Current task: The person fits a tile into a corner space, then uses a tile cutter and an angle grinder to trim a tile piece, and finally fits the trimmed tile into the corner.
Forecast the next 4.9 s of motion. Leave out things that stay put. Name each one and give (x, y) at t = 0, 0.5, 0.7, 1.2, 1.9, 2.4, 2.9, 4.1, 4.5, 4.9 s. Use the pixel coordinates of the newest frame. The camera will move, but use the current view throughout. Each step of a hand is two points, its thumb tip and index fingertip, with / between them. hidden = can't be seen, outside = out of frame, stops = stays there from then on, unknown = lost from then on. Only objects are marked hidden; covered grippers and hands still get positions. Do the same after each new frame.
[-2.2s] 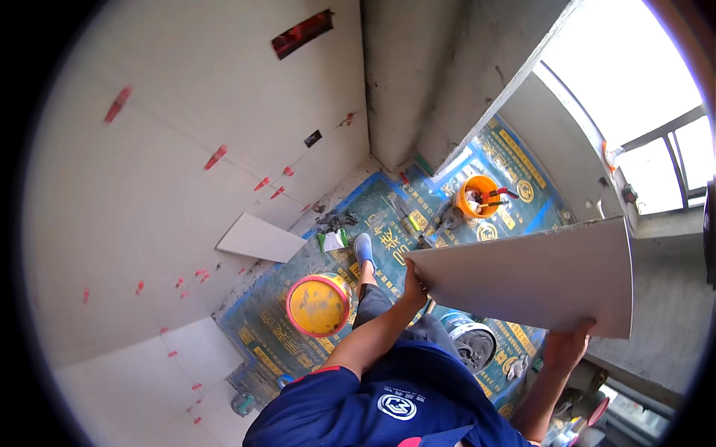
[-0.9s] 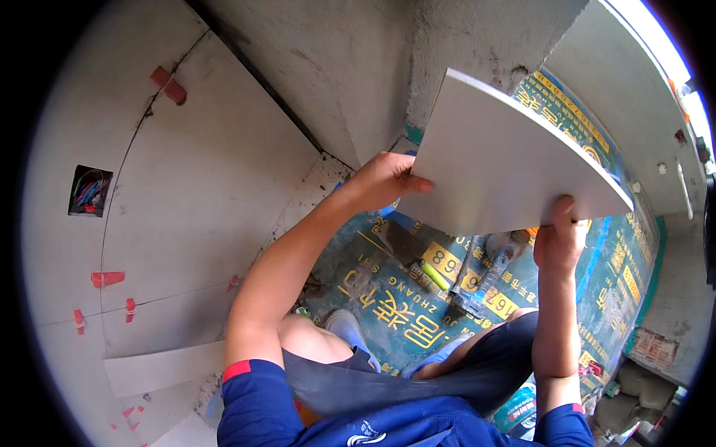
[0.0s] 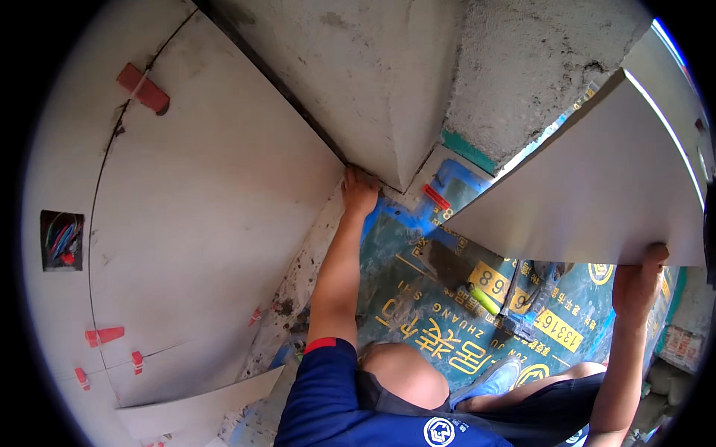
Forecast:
light grey rectangular tile: (593, 190) (594, 189) (594, 188) (594, 190) (558, 183) (447, 90) (381, 82) (344, 77) (343, 71) (356, 70)
small red utility knife: (436, 198) (436, 198) (436, 198) (454, 202) (465, 214) (473, 223) stops
left hand: (376, 180)/(355, 165) (402, 206)/(388, 190) (441, 222)/(428, 205) (434, 210)/(435, 186) (409, 200)/(407, 180) (402, 157)/(390, 165) (383, 132)/(363, 142) (374, 132)/(338, 132) (431, 169)/(351, 142) (420, 162)/(357, 145)
right hand: (663, 259)/(649, 215) (668, 257)/(654, 209) (665, 261)/(653, 211) (645, 253)/(643, 221) (606, 235)/(613, 206) (548, 156)/(536, 129) (422, 108)/(424, 100) (354, 86)/(361, 90) (349, 94)/(360, 95) (387, 110)/(403, 105)

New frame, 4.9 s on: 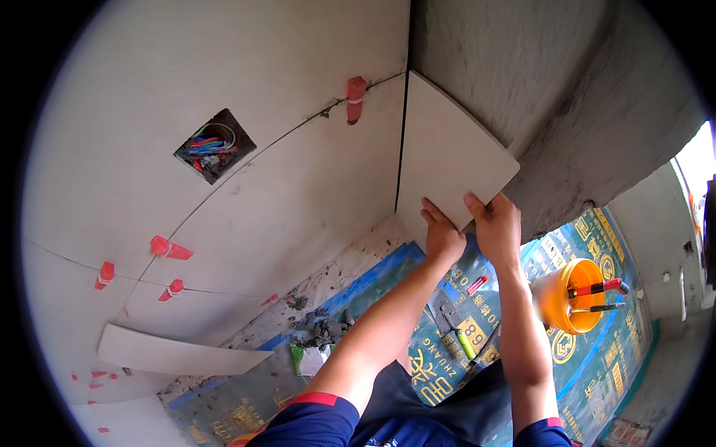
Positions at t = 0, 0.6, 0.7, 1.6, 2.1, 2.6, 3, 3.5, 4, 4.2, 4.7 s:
right hand: (470, 196)/(477, 195) (474, 195)/(479, 192) (474, 192)/(479, 191) (472, 194)/(478, 192) (472, 195)/(483, 194) (478, 191)/(489, 190) stops

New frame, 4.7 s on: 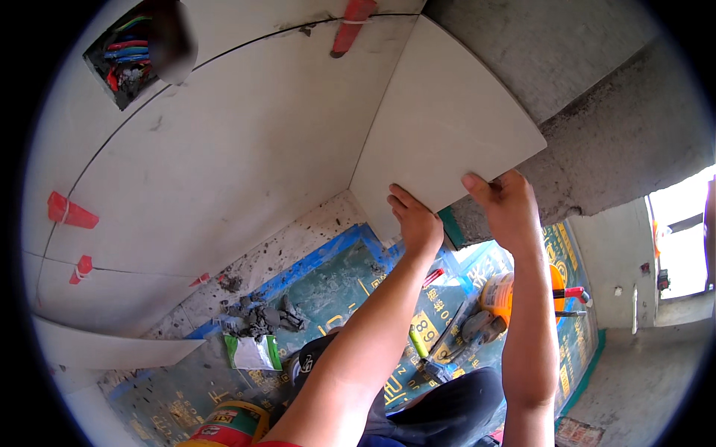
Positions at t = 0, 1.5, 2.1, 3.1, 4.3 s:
light grey rectangular tile: (442, 125) (452, 154) (422, 164) (404, 184) (578, 384)
left hand: (429, 208)/(391, 187) (421, 137)/(428, 71) (415, 186)/(422, 177) (387, 162)/(400, 157) (632, 327)/(627, 320)
right hand: (470, 178)/(476, 178) (414, 349)/(413, 333) (421, 374)/(420, 361) (433, 372)/(426, 362) outside

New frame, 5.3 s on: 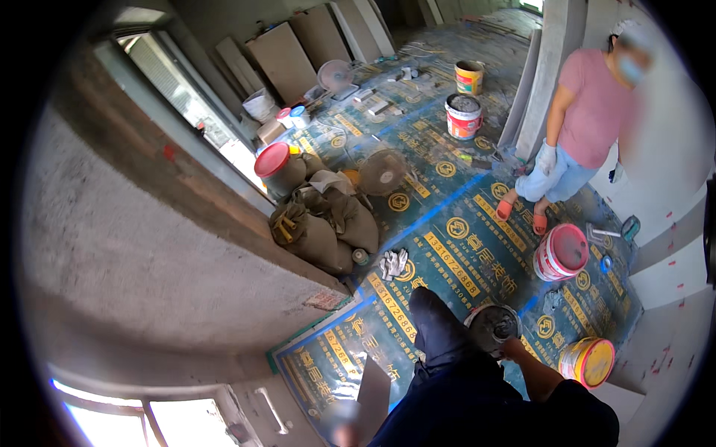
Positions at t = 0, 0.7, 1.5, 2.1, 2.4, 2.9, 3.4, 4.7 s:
light grey rectangular tile: (373, 400) (366, 254) (363, 148) (364, 102) (372, 80) (425, 36) (454, 43) (460, 75)
left hand: (353, 422)/(349, 422) (342, 261)/(338, 262) (329, 143)/(327, 145) (351, 93)/(346, 96) (360, 69)/(356, 72) (412, 22)/(412, 22) (456, 23)/(458, 25) (457, 78)/(461, 80)
right hand: (499, 357)/(501, 352) (489, 168)/(491, 173) (476, 173)/(476, 172) (458, 76)/(458, 79) (448, 94)/(447, 95) (444, 72)/(443, 79) (452, 55)/(452, 59) (439, 67)/(442, 69)

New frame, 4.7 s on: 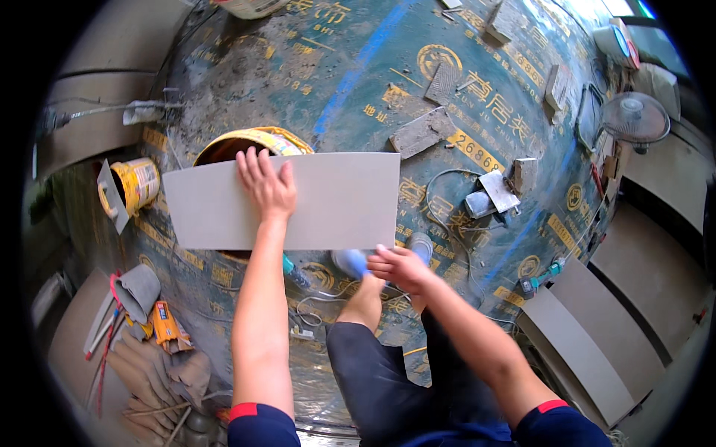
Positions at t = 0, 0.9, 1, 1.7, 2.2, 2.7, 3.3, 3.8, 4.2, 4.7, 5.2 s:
light grey rectangular tile: (285, 202) (284, 186) (288, 181) (295, 196) stops
handheld electric tile cutter: (491, 197) (491, 183) (504, 180) (478, 171) (460, 155) stops
left hand: (287, 163)/(263, 148) (279, 149)/(260, 137) (285, 145)/(268, 136) stops
right hand: (388, 242)/(378, 247) (520, 189)/(513, 190) (541, 187)/(524, 193) (484, 218)/(486, 203) (467, 203)/(468, 186) (464, 203)/(463, 180) (462, 205)/(461, 179) (461, 206)/(462, 191) (460, 209)/(463, 192) stops

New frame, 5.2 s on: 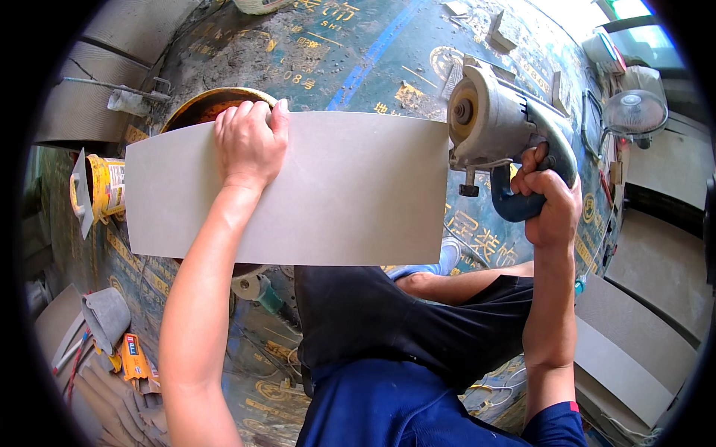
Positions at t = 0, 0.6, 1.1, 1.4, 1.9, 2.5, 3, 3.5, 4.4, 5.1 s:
handheld electric tile cutter: (503, 129) (503, 129) (503, 133) (503, 137) (502, 142) (501, 145) (501, 148) (502, 146) (499, 162) (498, 173)
right hand: (535, 178)/(535, 159) (536, 180)/(537, 158) (537, 183)/(537, 162) (538, 187)/(539, 166) (537, 193)/(541, 172) unknown

